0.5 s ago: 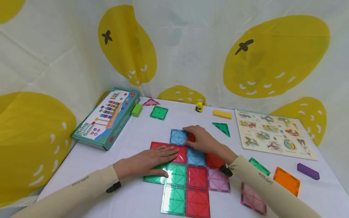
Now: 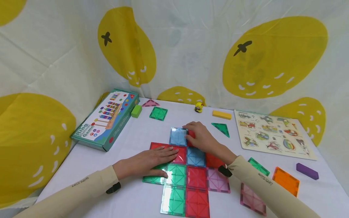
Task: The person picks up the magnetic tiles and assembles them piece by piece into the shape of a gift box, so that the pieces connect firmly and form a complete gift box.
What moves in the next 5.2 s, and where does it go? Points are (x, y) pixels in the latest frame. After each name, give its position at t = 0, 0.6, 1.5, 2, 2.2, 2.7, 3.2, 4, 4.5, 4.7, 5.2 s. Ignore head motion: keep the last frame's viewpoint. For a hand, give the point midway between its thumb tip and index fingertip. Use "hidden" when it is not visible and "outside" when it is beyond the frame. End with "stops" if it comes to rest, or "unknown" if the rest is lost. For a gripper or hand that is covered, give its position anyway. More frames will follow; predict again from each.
left hand: (175, 167) (176, 168) (157, 162) (155, 164) (156, 164) (153, 158) (159, 154) (171, 143) (176, 136) stops
right hand: (187, 133) (187, 134) (187, 138) (188, 138) (187, 139) (188, 139) (188, 139) (187, 140) (191, 140) (191, 140) (210, 140)

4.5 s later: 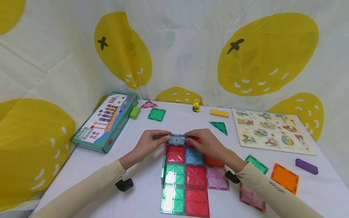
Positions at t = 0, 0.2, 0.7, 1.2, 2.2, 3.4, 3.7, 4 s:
left hand: (173, 136) (174, 136) (173, 135) (172, 135) (173, 135) (202, 203) (196, 211) (196, 210)
right hand: (188, 139) (188, 139) (207, 138) (227, 159) (223, 154) (207, 140) stops

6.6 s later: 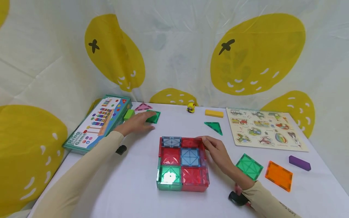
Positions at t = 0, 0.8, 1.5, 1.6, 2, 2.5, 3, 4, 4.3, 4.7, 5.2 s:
green square magnetic tile: (152, 116) (151, 121) (152, 125) (154, 126) (165, 136) (173, 144) stops
left hand: (158, 121) (159, 123) (161, 126) (163, 127) (175, 138) (183, 148) (184, 147) (169, 135) stops

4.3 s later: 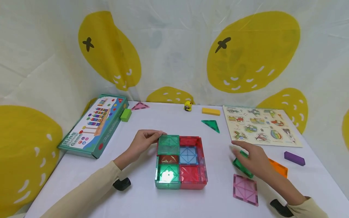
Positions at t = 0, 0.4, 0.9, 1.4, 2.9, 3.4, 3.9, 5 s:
green square magnetic tile: (246, 164) (245, 162) (241, 161) (221, 146) (191, 146) stops
pink square magnetic tile: (245, 190) (245, 190) (245, 190) (245, 190) (245, 190) (245, 190) (243, 184) (193, 169)
right hand: (235, 147) (242, 160) (238, 159) (217, 145) (214, 151) (236, 184) (240, 187) (189, 172)

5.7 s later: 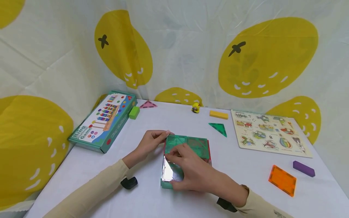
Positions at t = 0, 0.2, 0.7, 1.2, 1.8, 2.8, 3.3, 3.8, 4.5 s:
orange square magnetic tile: (282, 180) (282, 180) (282, 180) (282, 180) (282, 179) (236, 167) (210, 172) (199, 170) (200, 171)
right hand: (171, 171) (171, 171) (188, 165) (257, 168) (279, 180) (231, 169) (205, 175) (194, 174) (199, 165)

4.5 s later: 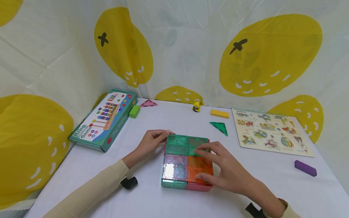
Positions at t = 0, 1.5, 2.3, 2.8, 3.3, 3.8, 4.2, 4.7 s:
green triangular magnetic tile: (220, 127) (221, 126) (204, 145) (202, 149) (200, 153) (201, 154) (203, 154) (204, 154)
right hand: (199, 165) (223, 126) (207, 147) (202, 152) (202, 157) stops

